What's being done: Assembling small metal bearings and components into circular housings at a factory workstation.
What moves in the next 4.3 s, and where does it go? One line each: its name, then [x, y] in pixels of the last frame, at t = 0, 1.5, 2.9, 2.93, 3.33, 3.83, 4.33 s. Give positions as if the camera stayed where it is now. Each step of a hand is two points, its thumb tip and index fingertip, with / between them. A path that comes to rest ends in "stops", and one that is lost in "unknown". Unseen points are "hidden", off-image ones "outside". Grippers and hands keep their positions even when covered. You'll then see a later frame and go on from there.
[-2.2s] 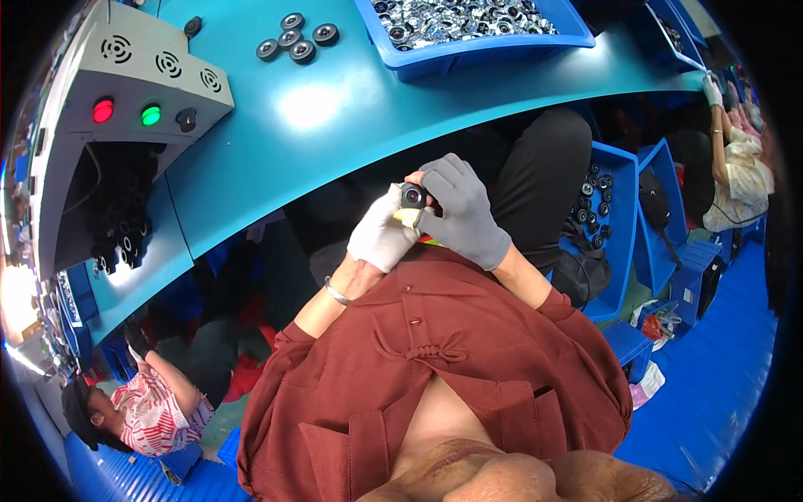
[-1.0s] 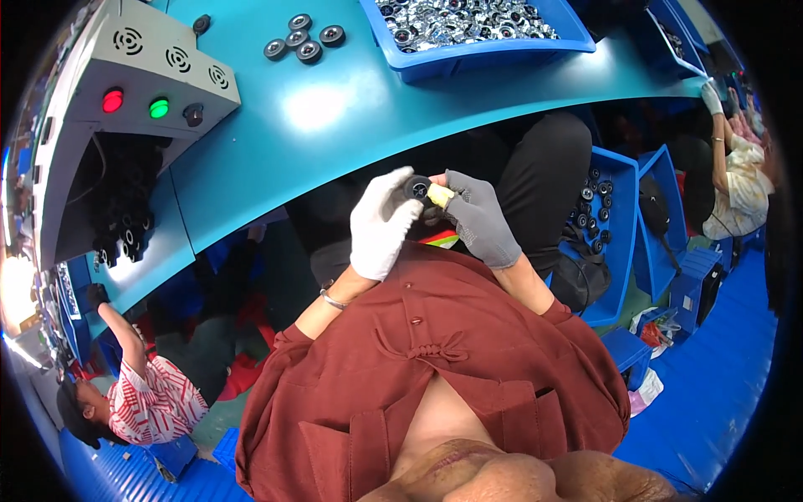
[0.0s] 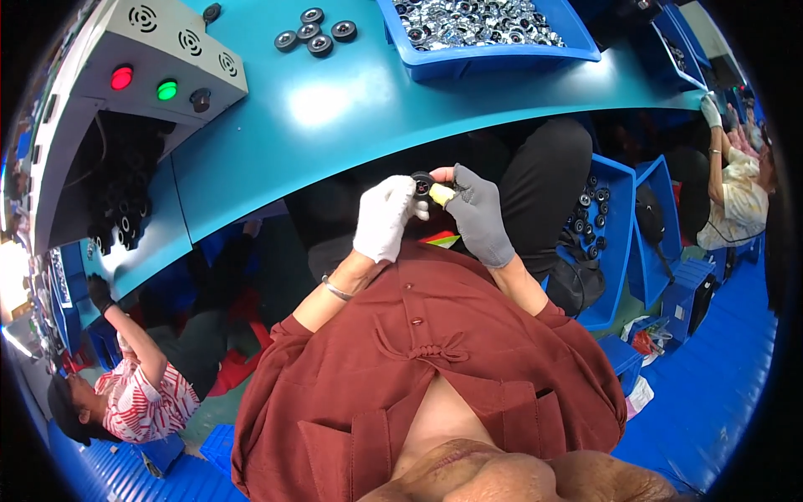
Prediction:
black wheel with chrome hub: [423, 186] [358, 22] stops
black rubber tire ring: hidden hidden [302, 151] [313, 149] [371, 136] [379, 140] [356, 147]
small chrome hub: hidden hidden hidden hidden [457, 11] [374, 338] hidden
left hand: [409, 182]/[421, 186] [170, 89]/[167, 87] [294, 153]/[308, 142] [307, 152]/[321, 141] [339, 134]/[371, 133] [347, 135]/[383, 132] [319, 142]/[362, 133]
right hand: [439, 191]/[431, 181] [372, 19]/outside outside outside [478, 8]/[457, 3] [409, 339]/[344, 350] [263, 500]/outside

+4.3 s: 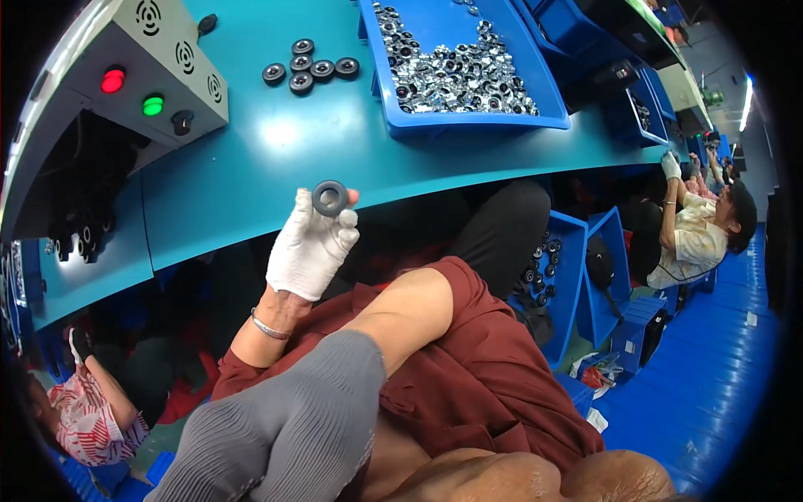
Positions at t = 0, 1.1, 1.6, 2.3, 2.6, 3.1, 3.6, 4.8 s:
black rubber tire ring: [330, 197] [355, 195] [347, 185] [351, 196] [358, 199] [363, 193] [364, 190] [364, 197]
small chrome hub: hidden hidden [359, 318] [401, 212] [397, 192] [361, 195] [364, 197] [368, 203]
left hand: [295, 187]/[337, 184] [324, 205]/[358, 171] [358, 207]/[345, 169] [367, 216]/[331, 169] [371, 224]/[342, 175] [368, 218]/[356, 176] [361, 203]/[362, 184] [370, 207]/[362, 193]
right hand: outside outside [383, 321]/[354, 314] [418, 218]/[405, 202] [404, 203]/[403, 181] [376, 211]/[373, 192] [387, 210]/[383, 183] [384, 212]/[380, 193]

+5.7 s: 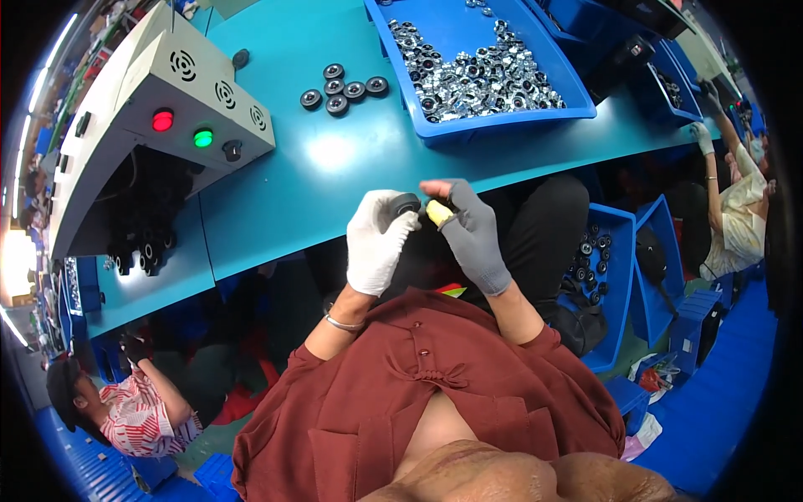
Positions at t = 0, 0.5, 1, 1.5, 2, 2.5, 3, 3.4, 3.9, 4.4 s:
black rubber tire ring: [404, 207] [406, 211] [402, 213] [410, 213] [407, 211] [420, 220] [422, 216] [417, 214] [418, 215] [434, 220]
left hand: [417, 216]/[409, 199] [409, 215]/[404, 196] [409, 218]/[405, 208] [417, 223]/[412, 208] [406, 217]/[409, 216] [406, 215]/[415, 228] [421, 218]/[423, 205] [418, 214]/[419, 207] [408, 214]/[418, 216] [440, 232]/[437, 222]
right hand: [435, 209]/[423, 191] [434, 217]/[423, 193] [431, 218]/[415, 196] [432, 214]/[421, 203] [433, 219]/[414, 206] [420, 239]/[416, 200] [441, 222]/[434, 199] [443, 224]/[431, 211] [434, 226]/[426, 211] [436, 240]/[432, 211]

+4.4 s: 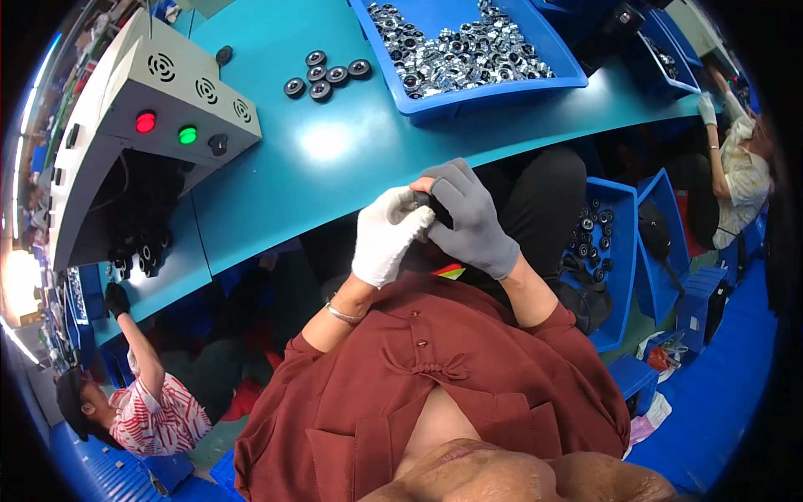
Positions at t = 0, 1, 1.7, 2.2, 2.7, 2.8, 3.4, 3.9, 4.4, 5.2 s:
black rubber tire ring: [424, 200] [424, 209] [426, 201] [422, 205] [424, 206] [421, 205] [351, 137] [352, 95] [348, 101] [347, 99]
small chrome hub: [414, 201] [427, 208] [424, 201] [420, 207] [423, 208] [419, 205] hidden hidden hidden [347, 98]
left hand: [431, 211]/[429, 202] [399, 200]/[427, 198] [419, 205]/[424, 197] [420, 211]/[423, 203] [416, 209]/[425, 207] [412, 207]/[424, 204] [319, 183]/[318, 165] [188, 122]/[182, 110] [211, 101]/[202, 95] [238, 205]/[244, 176]
right hand: [428, 220]/[421, 190] [435, 221]/[419, 193] [451, 190]/[428, 190] [440, 207]/[426, 198] [438, 206]/[425, 198] [438, 210]/[424, 196] [358, 152]/[346, 124] [361, 99]/[352, 88] [363, 105]/[345, 88] [425, 31]/[423, 26]

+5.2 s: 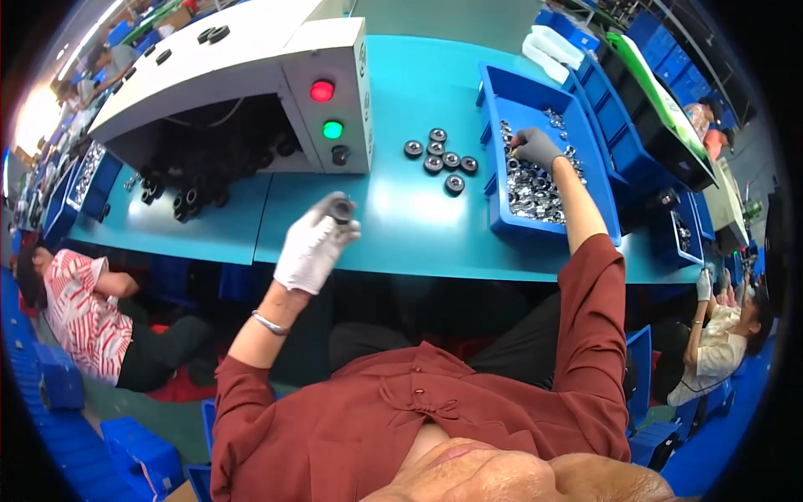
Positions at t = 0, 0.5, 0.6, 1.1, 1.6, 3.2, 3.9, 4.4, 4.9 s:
black rubber tire ring: [340, 210] [429, 246] [439, 248] [454, 254] [454, 259] [455, 276] stops
small chrome hub: hidden [533, 146] [542, 150] [496, 271] [474, 282] [471, 285] stops
left hand: [330, 215]/[340, 193] [416, 257]/[434, 227] [426, 258]/[446, 230] [458, 274]/[450, 233] [460, 279]/[453, 247] [462, 295]/[453, 265] [463, 294]/[454, 265] [462, 296]/[453, 267] [457, 294]/[459, 259]
right hand: [515, 154]/[514, 149] [541, 151]/[533, 143] [553, 158]/[541, 146] [504, 273]/[496, 256] [486, 289]/[472, 272] [480, 292]/[463, 276] stops

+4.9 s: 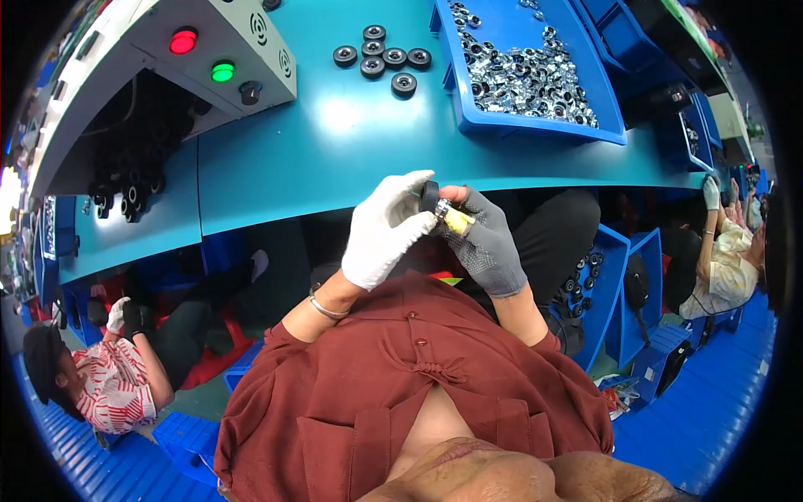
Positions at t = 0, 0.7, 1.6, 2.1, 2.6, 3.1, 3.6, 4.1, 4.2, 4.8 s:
black rubber tire ring: [429, 197] [410, 183] [415, 186] [414, 186] [425, 194] [425, 193] [430, 204] [419, 188] [422, 188] [412, 191]
small chrome hub: [443, 208] [452, 206] [450, 205] [450, 206] [435, 195] [433, 198] [433, 212] [424, 191] [425, 191] hidden
left hand: [431, 219]/[426, 175] [384, 178]/[420, 166] [389, 182]/[422, 173] [387, 182]/[422, 174] [404, 192]/[430, 179] [421, 199]/[431, 182] [432, 214]/[434, 190] [426, 194]/[425, 172] [430, 198]/[428, 175] [420, 192]/[419, 179]
right hand: [451, 215]/[436, 198] [462, 212]/[447, 192] [460, 209]/[446, 191] [461, 210]/[447, 192] [452, 203]/[444, 182] [442, 210]/[440, 175] [442, 217]/[444, 188] [437, 200]/[436, 178] [440, 202]/[439, 179] [441, 207]/[438, 187]

